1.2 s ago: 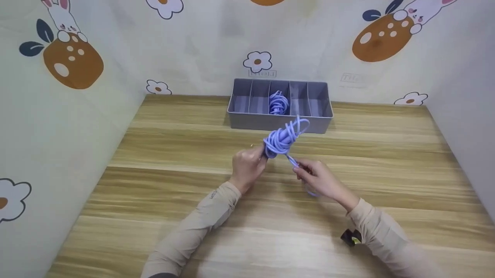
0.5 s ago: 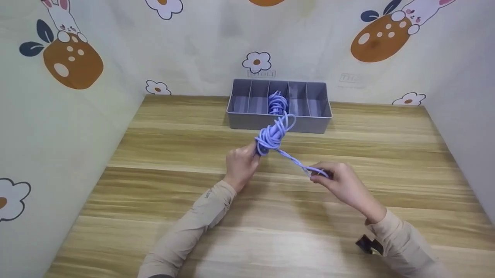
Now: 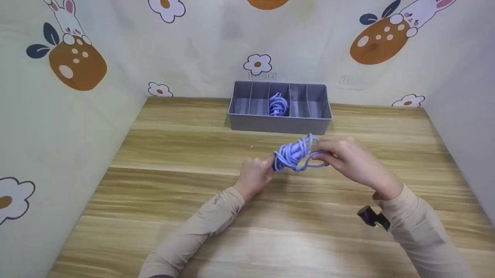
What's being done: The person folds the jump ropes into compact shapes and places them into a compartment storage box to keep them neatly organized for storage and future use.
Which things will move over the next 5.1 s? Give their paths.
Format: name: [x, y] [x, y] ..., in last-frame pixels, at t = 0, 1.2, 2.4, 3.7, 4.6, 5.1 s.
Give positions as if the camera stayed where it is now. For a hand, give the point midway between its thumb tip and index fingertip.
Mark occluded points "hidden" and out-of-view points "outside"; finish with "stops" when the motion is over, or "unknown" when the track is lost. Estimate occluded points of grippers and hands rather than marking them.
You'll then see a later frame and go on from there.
light blue jump rope: [294, 154] [300, 164] [295, 158] [296, 159] [296, 156] [291, 148]
left hand: [269, 166] [284, 180] [282, 175] [282, 179] [283, 175] [279, 169]
right hand: [310, 159] [317, 137] [313, 146] [315, 151] [308, 146] [300, 152]

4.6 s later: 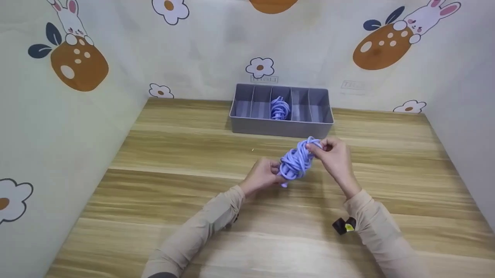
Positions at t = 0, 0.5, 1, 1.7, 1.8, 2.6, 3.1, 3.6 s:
light blue jump rope: [298, 161] [293, 153] [291, 154] [290, 140] [291, 137] [311, 115] [307, 94] [304, 99]
left hand: [285, 179] [281, 174] [278, 172] [280, 161] [281, 158] [296, 136] [299, 113] [294, 117]
right hand: [310, 151] [302, 157] [299, 159] [294, 149] [293, 148] [310, 126] [309, 102] [306, 105]

